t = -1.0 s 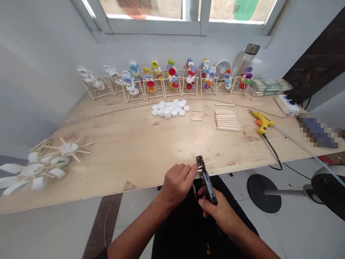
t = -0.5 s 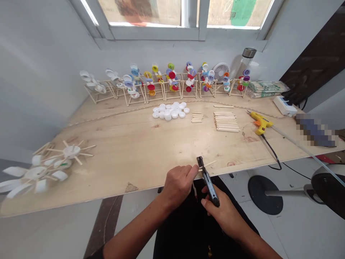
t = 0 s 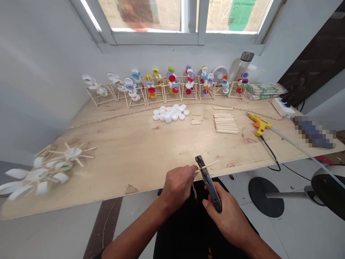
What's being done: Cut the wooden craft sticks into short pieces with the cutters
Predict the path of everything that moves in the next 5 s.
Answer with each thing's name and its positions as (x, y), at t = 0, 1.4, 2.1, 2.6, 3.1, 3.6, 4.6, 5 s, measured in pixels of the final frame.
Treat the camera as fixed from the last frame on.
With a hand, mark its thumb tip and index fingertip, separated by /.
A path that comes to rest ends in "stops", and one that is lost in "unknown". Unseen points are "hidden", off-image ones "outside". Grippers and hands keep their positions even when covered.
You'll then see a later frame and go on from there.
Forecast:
black hand cutters: (209, 184) (209, 187) (209, 184) (210, 189) (210, 185) (214, 190) (213, 189) (213, 187)
short wooden stick piece: hidden (195, 171) (199, 171) (202, 172) (202, 173) (206, 173) (203, 171) (201, 167)
left hand: (195, 174)/(199, 172) (197, 174)/(197, 183) (196, 173)/(198, 174) (197, 171)/(199, 168) (197, 172)/(199, 170) (198, 173)/(201, 170) (205, 175)/(206, 184) (204, 169)/(206, 180)
right hand: (208, 202)/(205, 194) (207, 202)/(207, 198) (205, 196)/(207, 200) (204, 194)/(205, 197) (205, 198)/(205, 198) (204, 209)/(203, 209) (210, 205)/(213, 206) (209, 201)/(211, 204)

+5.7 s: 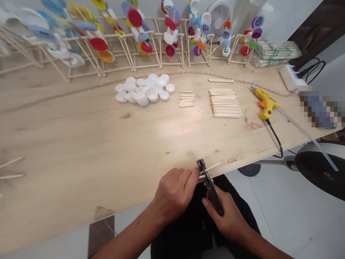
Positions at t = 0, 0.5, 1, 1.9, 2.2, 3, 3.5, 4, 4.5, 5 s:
black hand cutters: (211, 189) (210, 187) (215, 196) (213, 190) (212, 188) (210, 188) (211, 182) (218, 141) (206, 151) (204, 152)
thin wooden stick: (209, 169) (211, 171) (213, 175) (212, 174) (210, 171) (210, 170) (211, 173) (215, 123) (198, 131) (199, 119)
short wooden stick piece: (202, 177) (203, 180) (203, 179) (203, 178) (202, 175) (197, 179) (192, 183) (179, 162) (189, 127) (196, 120)
left hand: (194, 178)/(198, 172) (196, 180)/(199, 174) (196, 184)/(199, 179) (201, 183)/(199, 193) (199, 180)/(197, 188) (194, 177)/(196, 173) (194, 191)/(198, 185) (180, 170)/(181, 177) (200, 125)/(204, 129) (204, 117)/(205, 125)
right hand: (204, 200)/(208, 205) (204, 200)/(207, 203) (206, 223)/(207, 224) (209, 210)/(210, 211) (207, 206)/(210, 211) (204, 199)/(207, 205) (214, 198)/(216, 200) (222, 157)/(225, 158) (214, 165)/(216, 162) (214, 161)/(215, 159)

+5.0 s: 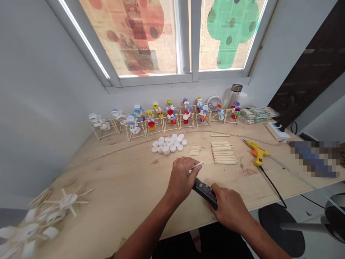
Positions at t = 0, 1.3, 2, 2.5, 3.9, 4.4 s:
black hand cutters: (205, 192) (207, 194) (238, 182) (240, 182) (221, 169) (221, 167)
thin wooden stick: (196, 165) (186, 154) hidden hidden hidden hidden
thin wooden stick: hidden (226, 160) (226, 160) (225, 157) (202, 185) (201, 183)
short wooden stick piece: (195, 166) (184, 155) hidden hidden (202, 190) (202, 187)
left hand: (198, 165)/(200, 169) (188, 156)/(188, 156) (223, 164)/(222, 167) (224, 164)/(224, 167) (203, 185)/(209, 190) (202, 184)/(209, 190)
right hand: (213, 201)/(214, 199) (216, 204)/(218, 203) (231, 195)/(230, 194) (233, 195)/(230, 193) (207, 178)/(210, 178) (207, 177)/(209, 176)

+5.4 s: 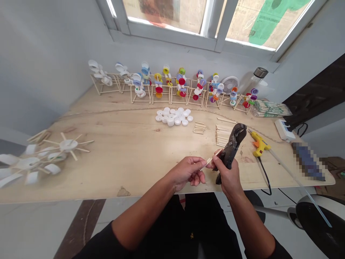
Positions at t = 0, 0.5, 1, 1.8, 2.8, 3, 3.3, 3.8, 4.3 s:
black hand cutters: (231, 150) (232, 150) (230, 159) (209, 165) (204, 163) (203, 164) (201, 163) (202, 158) (200, 162)
thin wooden stick: (211, 159) (212, 159) (208, 148) (209, 145) (206, 145) (206, 146) (206, 146) (203, 144) (203, 147)
short wooden stick piece: (206, 164) (207, 163) (200, 153) (198, 149) (195, 147) (195, 148) (192, 148) (189, 140) (185, 142)
left hand: (208, 161)/(212, 167) (210, 162)/(212, 167) (202, 152)/(202, 161) (200, 150)/(199, 158) (194, 147)/(192, 156) (195, 148)/(194, 156) (196, 149)/(194, 155) (190, 143)/(191, 143) (196, 148)/(191, 149)
right hand: (214, 157)/(215, 157) (215, 156)/(216, 157) (215, 163)/(215, 158) (199, 179)/(198, 174) (196, 176)/(197, 180) (195, 176)/(198, 181) (195, 173)/(198, 179) (195, 169)/(198, 175) (194, 173)/(196, 177)

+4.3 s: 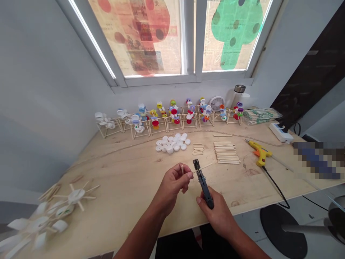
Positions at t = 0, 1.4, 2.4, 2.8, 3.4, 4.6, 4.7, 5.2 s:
short wooden stick piece: (183, 169) (193, 178) (192, 179) (192, 179) (191, 176) hidden hidden (194, 177)
left hand: (194, 173)/(190, 175) (192, 182)/(195, 184) (190, 179)/(194, 176) (191, 181)/(196, 180) (193, 180)/(193, 186) (189, 179)/(194, 173) (190, 178)/(194, 175) (194, 181)/(198, 181)
right hand: (199, 198)/(202, 203) (202, 206)/(205, 208) (200, 201)/(203, 203) (201, 202)/(205, 202) (199, 202)/(204, 206) (199, 199)/(204, 204) (200, 200)/(204, 203) (203, 202)/(206, 201)

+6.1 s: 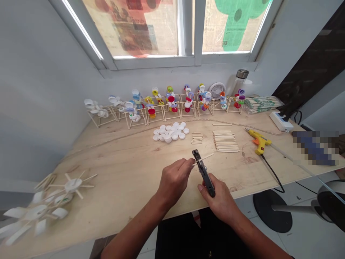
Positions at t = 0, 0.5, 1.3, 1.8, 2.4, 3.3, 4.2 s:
black hand cutters: (204, 173) (203, 176) (203, 168) (203, 166) (205, 170) stops
thin wooden stick: (204, 158) (203, 160) (202, 152) (204, 151) (205, 155) stops
short wooden stick piece: (194, 164) (192, 167) (192, 157) (193, 158) (194, 158) hidden (194, 158)
left hand: (191, 167)/(195, 164) (191, 170)/(194, 166) (192, 161)/(195, 158) (191, 159)/(194, 155) (195, 161)/(197, 164) (193, 162)/(196, 158) (194, 162)/(197, 160)
right hand: (201, 186)/(205, 189) (201, 190)/(203, 188) (199, 179)/(204, 185) (200, 180)/(202, 182) (202, 182)/(206, 185) (201, 182)/(204, 184) (200, 181)/(205, 187)

